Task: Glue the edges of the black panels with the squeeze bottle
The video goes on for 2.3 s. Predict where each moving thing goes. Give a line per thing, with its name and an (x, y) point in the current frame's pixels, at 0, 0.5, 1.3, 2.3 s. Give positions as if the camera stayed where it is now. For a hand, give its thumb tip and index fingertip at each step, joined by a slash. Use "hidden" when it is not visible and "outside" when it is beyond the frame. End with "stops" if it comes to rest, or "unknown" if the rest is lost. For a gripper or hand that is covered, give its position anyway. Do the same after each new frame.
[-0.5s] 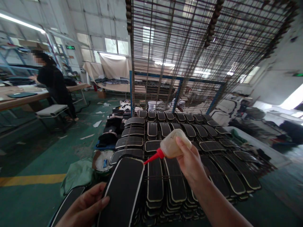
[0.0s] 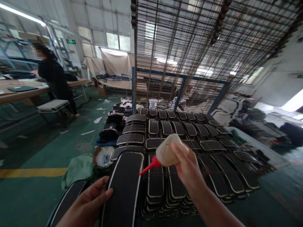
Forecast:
squeeze bottle with red nozzle: (168, 151) (163, 163) (159, 177) (162, 163)
black panel with white edging: (124, 188) (120, 196) (113, 194) (112, 182)
left hand: (118, 190)/(119, 179) (119, 186)/(120, 174) (107, 182)/(106, 175) (101, 182)/(104, 172)
right hand: (174, 143)/(173, 145) (166, 156)/(166, 150) (162, 172)/(163, 160) (168, 159)/(167, 154)

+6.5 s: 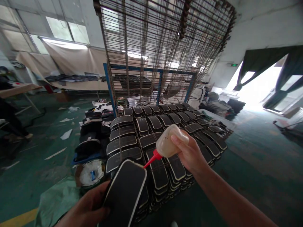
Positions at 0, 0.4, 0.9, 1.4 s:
squeeze bottle with red nozzle: (169, 143) (170, 143) (171, 145) (169, 149)
left hand: (115, 207)/(126, 184) (114, 205)/(123, 184) (117, 199)/(126, 181) (120, 197)/(128, 169)
right hand: (172, 136)/(171, 133) (175, 136)/(174, 135) (176, 138)/(175, 138) (174, 141)/(173, 142)

